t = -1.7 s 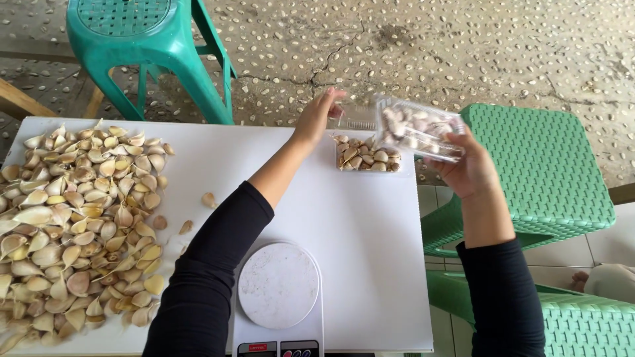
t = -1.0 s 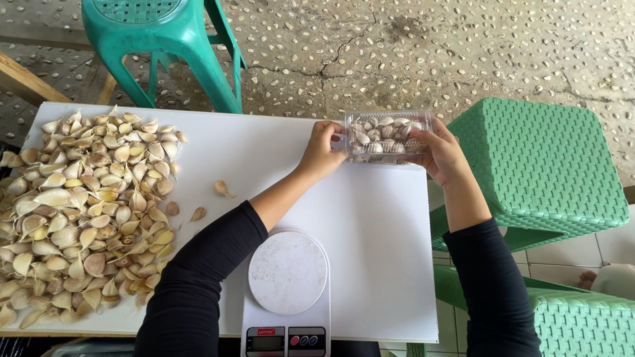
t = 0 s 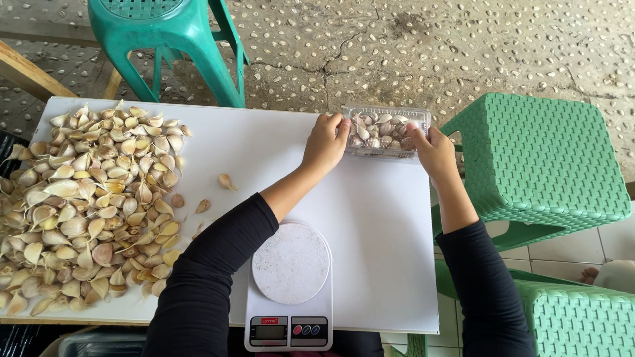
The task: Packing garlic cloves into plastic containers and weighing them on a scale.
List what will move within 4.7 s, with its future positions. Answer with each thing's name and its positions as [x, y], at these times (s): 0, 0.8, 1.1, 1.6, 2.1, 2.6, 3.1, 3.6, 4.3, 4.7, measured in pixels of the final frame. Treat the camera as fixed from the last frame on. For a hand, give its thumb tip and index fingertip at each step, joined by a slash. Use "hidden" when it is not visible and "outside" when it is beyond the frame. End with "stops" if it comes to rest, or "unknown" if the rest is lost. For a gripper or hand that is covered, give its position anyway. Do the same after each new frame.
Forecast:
left hand: [347, 122]/[342, 131] [350, 119]/[349, 124] [349, 120]/[348, 125] [350, 116]/[343, 115] [341, 131]/[329, 117] [255, 252]/[255, 229] [229, 277]/[226, 267] [189, 284]/[174, 267] outside/[103, 356] outside
right hand: [410, 127]/[422, 145] [412, 120]/[429, 114] [415, 119]/[431, 113] [422, 113]/[436, 104] [443, 118]/[453, 101] [386, 204]/[392, 175] [231, 286]/[220, 265] [216, 280]/[206, 267] outside outside

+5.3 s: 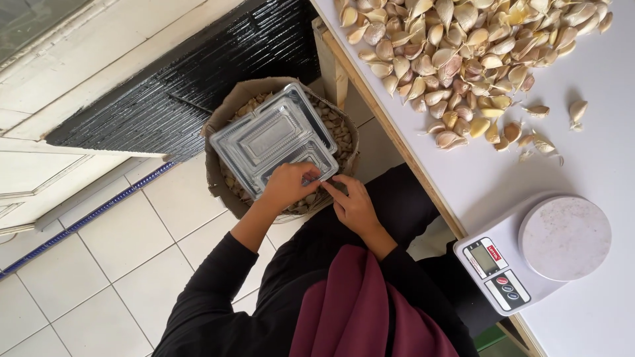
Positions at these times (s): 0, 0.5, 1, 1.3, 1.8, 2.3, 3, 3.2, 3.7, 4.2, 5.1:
empty clear plastic clamshell container: [279, 147] [281, 148] [279, 149] [287, 152] [377, 160] outside [612, 229] [613, 227] [633, 232] outside [590, 223]
left hand: [319, 183]/[317, 176] [316, 175]/[316, 174] [311, 172]/[309, 169] [280, 149]/[278, 145] [341, 201]/[342, 210] [573, 310]/[548, 305] [590, 195]/[611, 167] [591, 190]/[614, 171] [597, 187]/[615, 184] [611, 186]/[616, 186] [573, 189]/[553, 187]
right hand: [336, 194]/[323, 183] [337, 195]/[321, 180] [338, 195]/[323, 176] [341, 196]/[327, 176] [385, 208]/[385, 187] [598, 298]/outside [624, 268]/[629, 258] outside outside outside [482, 80]/[493, 28]

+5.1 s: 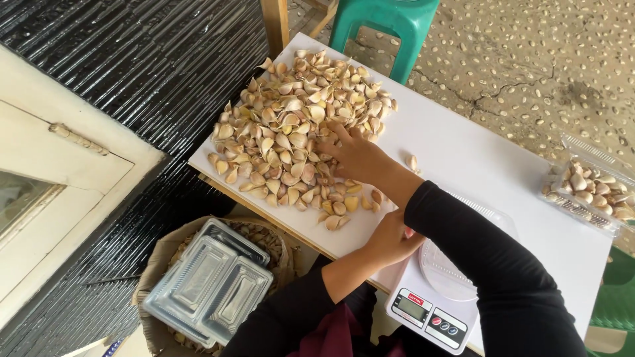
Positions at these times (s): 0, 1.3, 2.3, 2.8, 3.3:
empty clear plastic clamshell container: [451, 253] [459, 255] [482, 251] [490, 244] [488, 241]
handful of garlic cloves: hidden [360, 140] [501, 252] [512, 252] [501, 249]
left hand: [427, 232]/[416, 235] [429, 233]/[432, 226] [446, 235]/[454, 228] [452, 241]/[461, 231] [450, 239]/[459, 230]
right hand: [338, 174]/[322, 144] [352, 148]/[346, 135] [483, 261]/[485, 252] [495, 262]/[496, 254] [489, 257]/[490, 254]

